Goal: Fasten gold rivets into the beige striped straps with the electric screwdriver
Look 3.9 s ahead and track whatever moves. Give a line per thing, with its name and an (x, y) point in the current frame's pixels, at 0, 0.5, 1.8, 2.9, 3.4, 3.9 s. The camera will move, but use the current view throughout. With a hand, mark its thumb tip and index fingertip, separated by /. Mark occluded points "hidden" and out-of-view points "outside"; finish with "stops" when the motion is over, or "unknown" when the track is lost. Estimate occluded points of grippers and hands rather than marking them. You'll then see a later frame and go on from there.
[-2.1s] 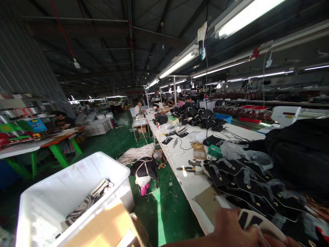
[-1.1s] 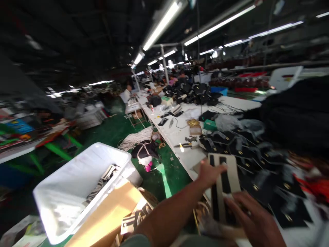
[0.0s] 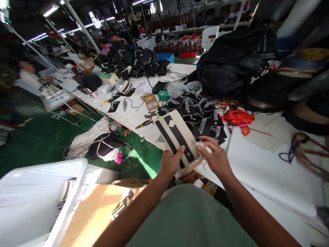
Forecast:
beige panel with black stripes: (178, 141) (175, 133) (174, 134) (177, 136) (155, 152) (97, 218)
strip of beige masking tape: (194, 163) (191, 173) (195, 173) (195, 177) (165, 186) (164, 176)
left hand: (185, 146)/(185, 144) (185, 147)/(186, 145) (187, 152)/(187, 149) (192, 154)/(190, 149) (165, 160)/(162, 157) (107, 217)/(108, 220)
right hand: (198, 147)/(198, 151) (190, 156)/(194, 162) (192, 156)/(195, 163) (192, 157)/(199, 165) (167, 191)/(173, 197) (163, 169)/(167, 176)

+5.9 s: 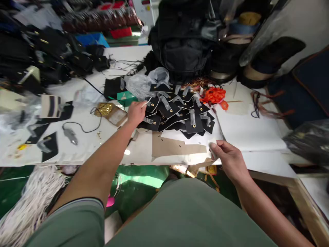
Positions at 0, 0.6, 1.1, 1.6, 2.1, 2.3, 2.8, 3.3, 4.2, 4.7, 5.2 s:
beige panel with black stripes: (150, 106) (194, 169) (200, 178) (200, 173) (184, 166) (193, 173) (197, 157) (180, 139) (181, 134) hidden hidden
strip of beige masking tape: (208, 158) (221, 177) (229, 191) (225, 191) (224, 183) (220, 184) (213, 171) (205, 169) (207, 171) (205, 176) (196, 165)
left hand: (146, 105)/(147, 102) (175, 146)/(176, 141) (207, 169)/(196, 153) (201, 158)/(192, 151) (176, 144)/(166, 139) (180, 146)/(176, 143) (207, 169)/(200, 157) (192, 153)/(185, 146) (193, 152)/(187, 147) unknown
right hand: (212, 144)/(213, 150) (191, 154)/(193, 158) (196, 159)/(200, 163) (202, 156)/(203, 163) (211, 162)/(208, 167) (204, 162)/(205, 168) (206, 146)/(203, 149) (205, 162)/(208, 166) (202, 171)/(210, 176) (197, 159)/(192, 161) (189, 152)/(192, 156)

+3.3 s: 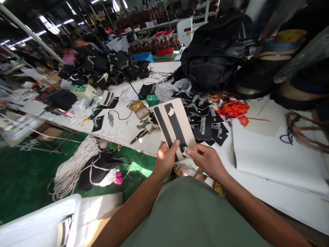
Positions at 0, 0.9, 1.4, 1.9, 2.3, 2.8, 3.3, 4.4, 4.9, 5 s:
beige panel with black stripes: hidden hidden hidden hidden (179, 110) (179, 110) (178, 109) (172, 136) (180, 141) (181, 141)
strip of beige masking tape: (188, 158) (188, 158) (190, 168) (186, 157) (181, 145) (170, 136) (176, 137) (181, 152) (190, 159) (191, 160)
left hand: (179, 140)/(178, 136) (185, 145)/(182, 141) unknown
right hand: (187, 150)/(193, 158) (183, 155)/(191, 164) (187, 151)/(183, 154) (182, 145)/(185, 150) (180, 133)/(182, 137) (172, 126)/(173, 127) (189, 122)/(188, 130) (171, 120)/(174, 128) (179, 126)/(186, 135) (183, 126)/(187, 137)

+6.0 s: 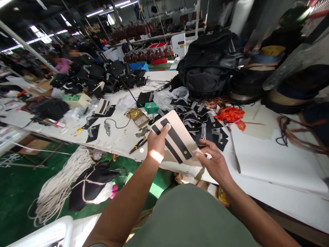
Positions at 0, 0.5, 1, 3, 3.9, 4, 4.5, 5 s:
beige panel with black stripes: (174, 138) (182, 142) (171, 128) hidden hidden hidden hidden hidden
beige panel with black stripes: hidden hidden hidden (160, 125) (155, 117) (153, 116) (149, 128) (153, 145)
strip of beige masking tape: (193, 161) (195, 169) (200, 152) (177, 155) (180, 152) (180, 151) (174, 155) (183, 166)
left hand: (169, 124)/(166, 122) (176, 142)/(182, 140) (184, 144)/(184, 145) (135, 210)/(136, 221) (164, 130)/(168, 126) (163, 128)/(167, 125) (154, 122)/(157, 121) (158, 134)/(165, 135)
right hand: (195, 153)/(197, 157) (192, 148)/(195, 153) (197, 149)/(199, 154) (172, 152)/(178, 158) (181, 139)/(183, 148) (180, 140)/(182, 149) (169, 132)/(172, 139) (167, 139)/(171, 146)

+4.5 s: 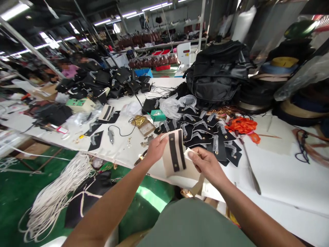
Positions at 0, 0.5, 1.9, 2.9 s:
beige panel with black stripes: (174, 152) (209, 203) (251, 220) (249, 174)
strip of beige masking tape: (198, 182) (210, 197) (218, 180) (231, 199)
left hand: (168, 137)/(170, 135) (179, 156)/(184, 154) (194, 156)/(190, 152) (208, 161)/(204, 157)
right hand: (190, 152)/(191, 159) (188, 161)/(192, 168) (214, 175)/(218, 184) (216, 174)/(223, 184)

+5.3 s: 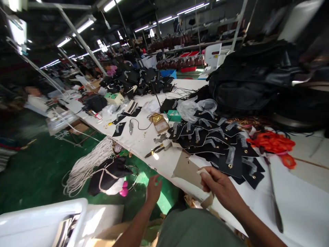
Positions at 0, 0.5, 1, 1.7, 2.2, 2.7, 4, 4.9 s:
beige panel with black stripes: (175, 131) (175, 123) (176, 127) (247, 184) (251, 202) hidden (226, 224) (188, 212)
strip of beige masking tape: (208, 196) (214, 177) (205, 177) (208, 199) (198, 171) (220, 166) (219, 196) (208, 203)
left hand: (162, 179)/(160, 176) (176, 138)/(176, 134) (166, 132)/(168, 133) (194, 164)/(195, 163) (199, 168)/(199, 170) unknown
right hand: (202, 173)/(199, 178) (214, 170)/(213, 180) (196, 158)/(197, 167) (192, 165)/(197, 174) (198, 172)/(202, 183) (216, 164)/(213, 170) (214, 173)/(220, 188) (196, 173)/(203, 183)

